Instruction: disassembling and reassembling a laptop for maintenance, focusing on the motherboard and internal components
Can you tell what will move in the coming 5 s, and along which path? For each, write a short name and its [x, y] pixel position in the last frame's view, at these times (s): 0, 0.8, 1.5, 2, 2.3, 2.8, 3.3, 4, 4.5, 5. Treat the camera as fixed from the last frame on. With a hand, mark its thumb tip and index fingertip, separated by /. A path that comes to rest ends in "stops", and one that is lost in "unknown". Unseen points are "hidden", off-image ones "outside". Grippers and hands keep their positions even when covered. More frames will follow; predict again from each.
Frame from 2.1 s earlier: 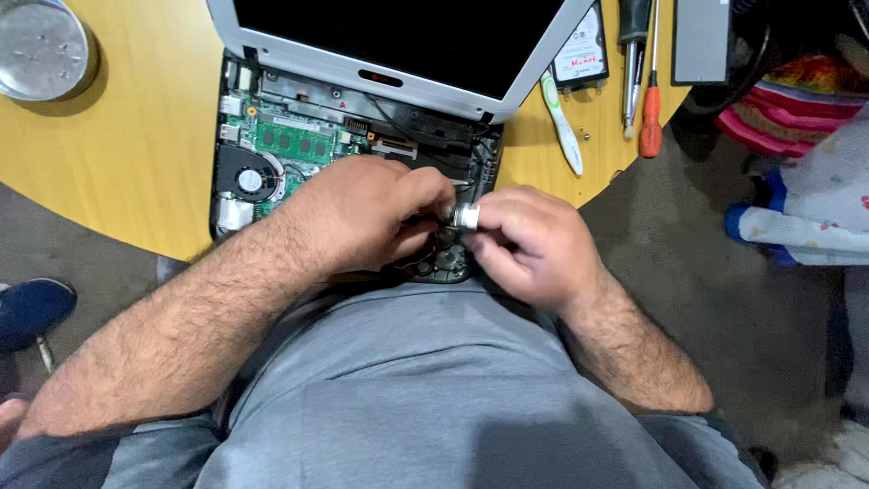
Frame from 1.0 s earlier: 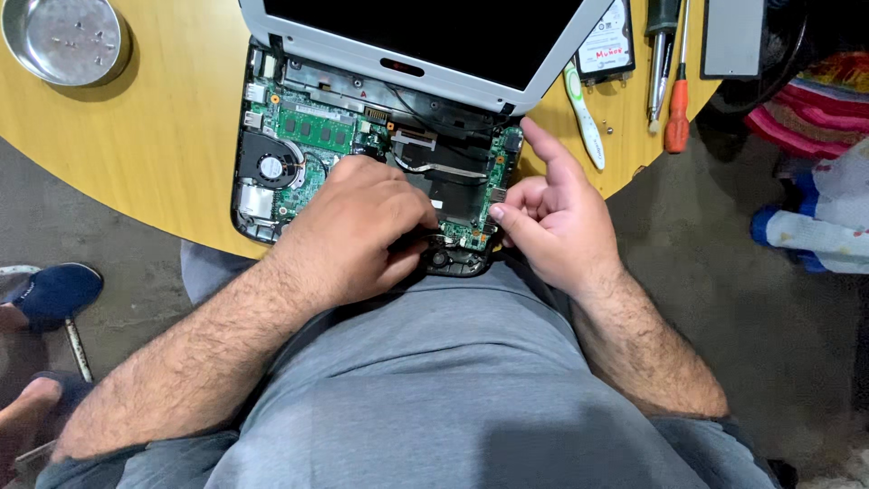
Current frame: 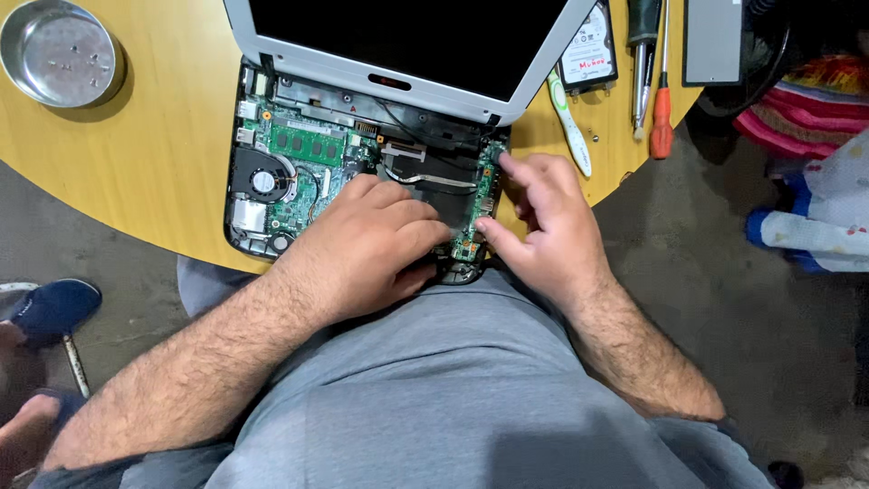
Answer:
narrow green port circuit board: [482, 200] [483, 193] [487, 181] [482, 182] [481, 181] [482, 178] [483, 195] stops
left hand: [431, 269]/[445, 235] [445, 227]/[462, 210] [454, 161]/[440, 165] [465, 161]/[443, 162] [453, 158]/[450, 162] [459, 152]/[463, 161] [454, 161]/[468, 157] [441, 262]/[448, 227] [454, 248]/[466, 228] [463, 237]/[450, 234]
right hand: [481, 221]/[503, 155] [458, 256]/[470, 210] [455, 251]/[467, 233] [451, 250]/[465, 233] [452, 249]/[464, 230] [446, 250]/[459, 229] [462, 233]/[495, 165] [464, 233]/[492, 167] [492, 194]/[490, 170] [480, 214]/[486, 171]

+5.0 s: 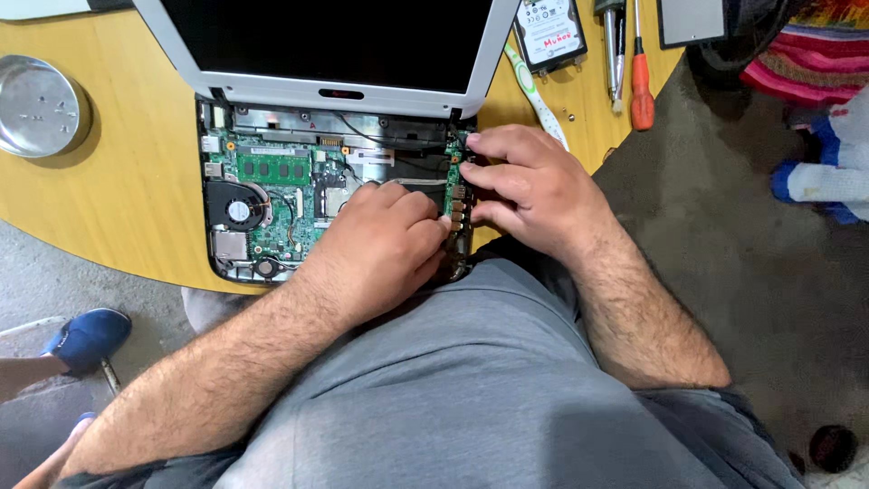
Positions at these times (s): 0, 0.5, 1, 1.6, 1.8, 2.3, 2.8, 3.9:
left hand: [442, 239]/[428, 238] [444, 237]/[429, 240] [439, 255]/[445, 216] [450, 231]/[440, 232] [447, 236]/[432, 233] [446, 234]/[438, 233] [435, 255]/[434, 226] [436, 251]/[423, 238]
right hand: [457, 214]/[458, 170] [460, 221]/[466, 171] [456, 226]/[462, 167] [458, 220]/[467, 178] [451, 222]/[459, 181] [452, 230]/[461, 179] [454, 231]/[462, 184] [451, 187]/[459, 135]

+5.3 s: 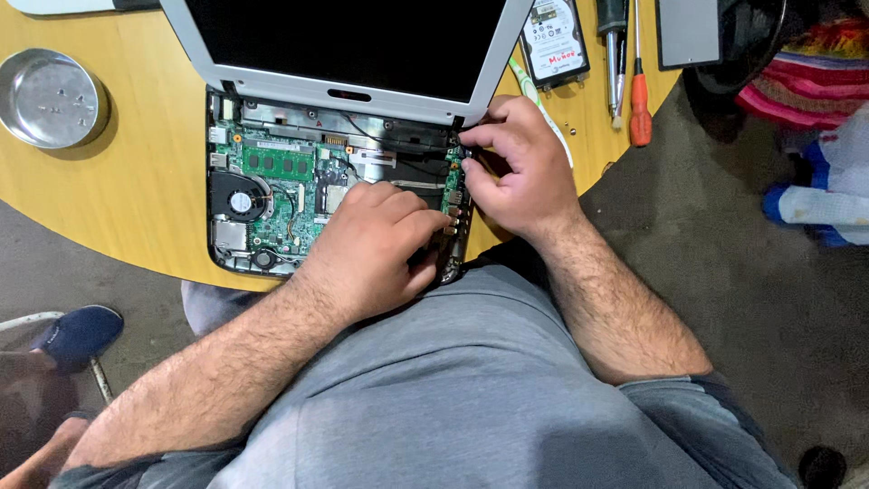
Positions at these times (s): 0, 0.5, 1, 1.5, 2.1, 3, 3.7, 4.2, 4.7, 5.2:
left hand: [431, 255]/[441, 224] [431, 260]/[446, 218] [435, 256]/[448, 221] [436, 251]/[446, 231] [435, 252]/[452, 216] [432, 257]/[451, 208] [441, 253]/[446, 230] [437, 250]/[443, 229] [435, 249]/[441, 225] [429, 247]/[446, 211]
right hand: [468, 156]/[464, 136] [464, 159]/[465, 141] [467, 161]/[462, 139] [470, 154]/[464, 136] [459, 248]/[474, 166] [455, 261]/[481, 174] [478, 176]/[485, 76] [461, 162]/[478, 117] [467, 155]/[482, 117] [464, 177]/[480, 117]

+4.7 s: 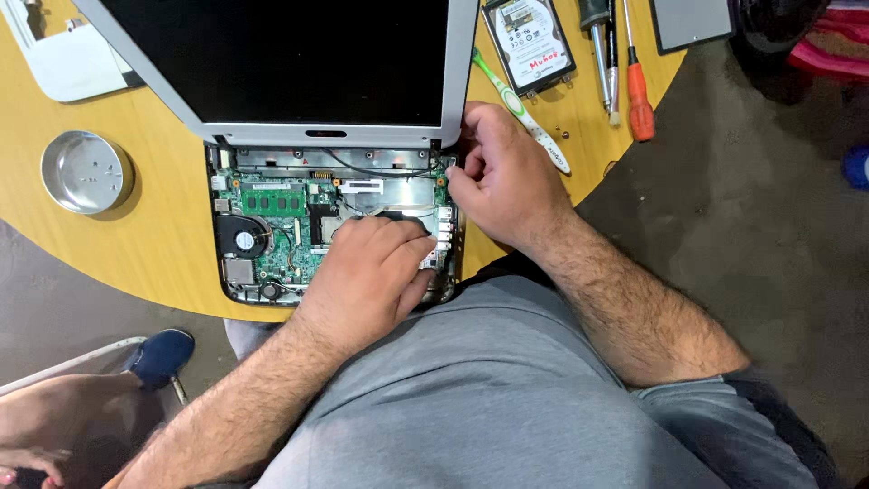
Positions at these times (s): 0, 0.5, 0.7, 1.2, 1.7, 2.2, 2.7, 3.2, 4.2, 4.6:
left hand: [429, 269]/[431, 246] [425, 267]/[435, 232] [427, 272]/[439, 236] [432, 267]/[443, 232] [431, 250]/[438, 215] [437, 268]/[443, 213] [436, 263]/[440, 219] [430, 257]/[441, 221] [427, 264]/[436, 216] [428, 266]/[439, 219]
right hand: [451, 173]/[461, 133] [451, 195]/[458, 135] [455, 211]/[450, 123] [453, 229]/[448, 126] [452, 222]/[448, 118] [458, 201]/[450, 143] [460, 198]/[463, 159] [458, 198]/[455, 155] [456, 202]/[456, 145] [449, 186]/[454, 139]

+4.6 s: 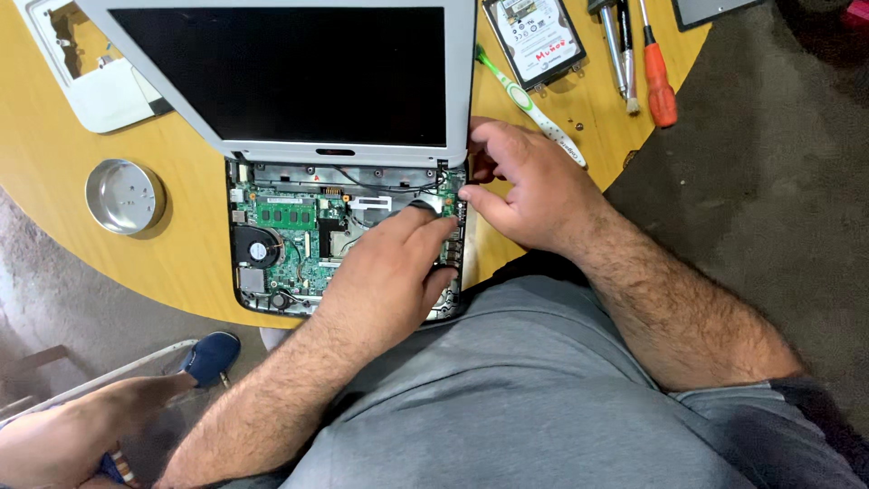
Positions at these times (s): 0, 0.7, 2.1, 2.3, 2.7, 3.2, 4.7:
narrow green port circuit board: [451, 231] [455, 230] [444, 226] [450, 209] [450, 209] [448, 204] [439, 212]
left hand: [446, 272]/[455, 224] [445, 267]/[447, 220] [415, 323]/[414, 267] [426, 318]/[424, 254] [421, 287]/[424, 256] [421, 274]/[417, 259] [417, 296]/[409, 258]
right hand: [464, 190]/[466, 143] [451, 192]/[471, 146] [456, 308]/[452, 260] [477, 287]/[479, 250] [466, 274]/[474, 258] [455, 264]/[448, 239] [599, 141]/[593, 133]

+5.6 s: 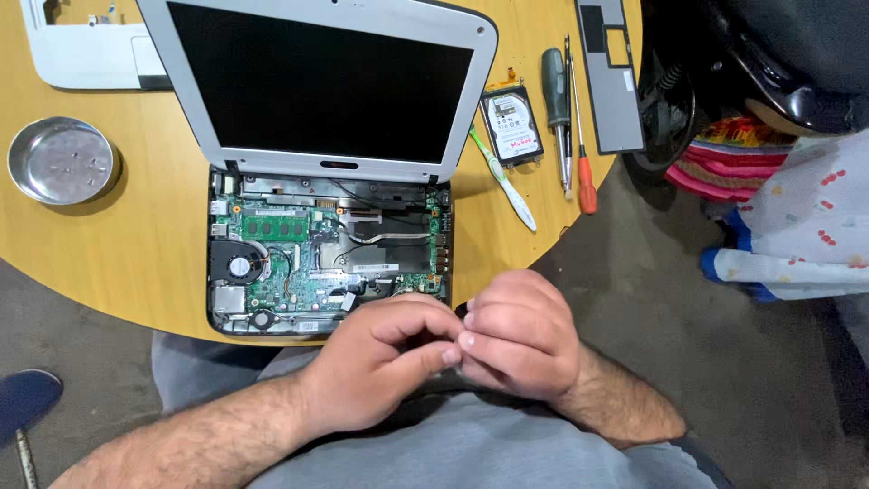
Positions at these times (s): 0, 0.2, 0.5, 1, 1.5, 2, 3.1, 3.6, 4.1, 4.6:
orange-handled screwdriver: [580, 126] [580, 126] [580, 126] [580, 126] [580, 126] [580, 126] [632, 323] [590, 345] stops
tiny screw: [477, 273] [461, 294] [435, 328] [437, 334] [417, 316] [414, 316] [414, 302] stops
left hand: [460, 351]/[463, 347] [443, 340]/[453, 339] [434, 326]/[437, 327] [432, 335]/[435, 335] [409, 313]/[410, 324] [407, 314]/[409, 323] [404, 301]/[402, 313] stops
right hand: [459, 354]/[464, 337] [450, 354]/[451, 337] [437, 339]/[435, 329] [440, 344]/[438, 336] [512, 221]/[509, 213] [626, 159]/[618, 144] [783, 382]/[789, 298] [744, 392]/[748, 320] [726, 380]/[729, 320] [730, 382]/[733, 322]

